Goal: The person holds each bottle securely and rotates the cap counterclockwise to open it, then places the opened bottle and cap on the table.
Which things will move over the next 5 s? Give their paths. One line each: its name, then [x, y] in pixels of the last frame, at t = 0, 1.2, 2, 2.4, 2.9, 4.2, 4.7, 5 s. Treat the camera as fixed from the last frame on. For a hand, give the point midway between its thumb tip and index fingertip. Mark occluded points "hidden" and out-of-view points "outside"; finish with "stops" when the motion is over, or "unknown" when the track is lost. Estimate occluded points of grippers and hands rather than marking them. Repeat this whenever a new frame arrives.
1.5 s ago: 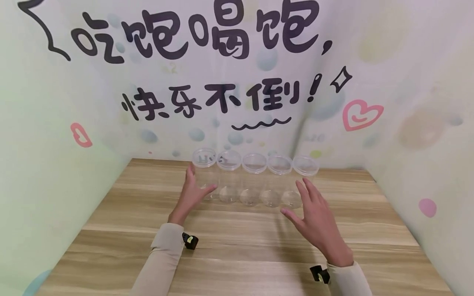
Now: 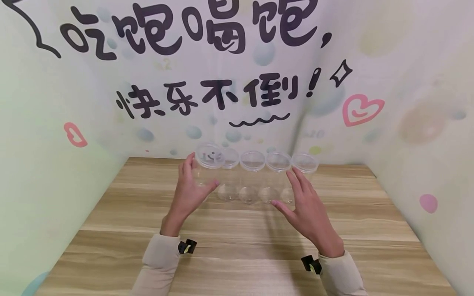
clear plastic jar: [207, 175] [247, 189] stops
round clear plastic lid: [210, 155] [265, 182] stops
left hand: [206, 167] [249, 189] [251, 192] unknown
right hand: [280, 187] [265, 183] [262, 184] [260, 184] [259, 186] [263, 183] [261, 184] [260, 185]

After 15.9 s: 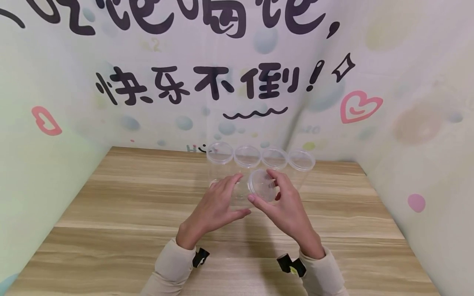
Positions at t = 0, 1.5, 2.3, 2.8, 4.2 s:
clear plastic jar: [241, 191] [234, 187] [231, 182] [226, 179] [194, 177]
round clear plastic lid: [261, 185] [270, 183] [268, 188] [272, 188] [272, 195]
left hand: [246, 194] [242, 192] [230, 185] [224, 181] [198, 170]
right hand: [258, 184] [265, 182] [264, 183] [266, 185] [267, 194]

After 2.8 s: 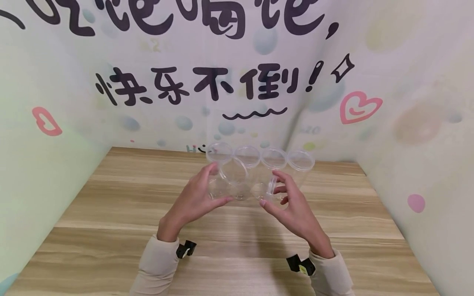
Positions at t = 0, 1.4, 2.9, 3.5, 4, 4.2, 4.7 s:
clear plastic jar: [225, 179] [194, 178] [179, 173] stops
round clear plastic lid: [271, 188] [271, 195] [270, 201] stops
left hand: [224, 181] [198, 170] [179, 171] [173, 170] [176, 196] [184, 200] [200, 190]
right hand: [265, 186] [266, 194] [265, 199] stops

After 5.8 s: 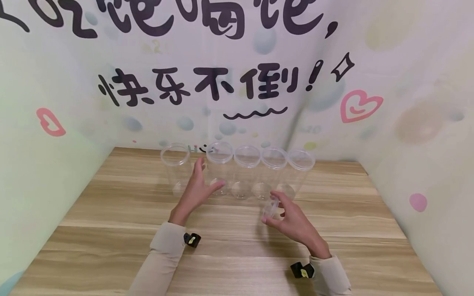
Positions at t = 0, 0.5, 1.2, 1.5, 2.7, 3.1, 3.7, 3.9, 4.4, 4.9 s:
round clear plastic lid: [270, 210] [269, 213] [267, 215] [266, 216] [264, 217] stops
clear plastic jar with lid: [218, 170] [219, 170] [218, 169] [217, 171] [216, 173] [219, 172] [223, 173] [224, 173] [225, 175] [232, 177]
left hand: [213, 168] [216, 165] [216, 164] [216, 165] [220, 166] [221, 166] [225, 168] [225, 169] [226, 170] [232, 177]
right hand: [265, 205] [264, 209] [263, 211] [262, 212] [263, 215] [265, 216] [264, 218] [264, 220] [263, 220] [265, 205]

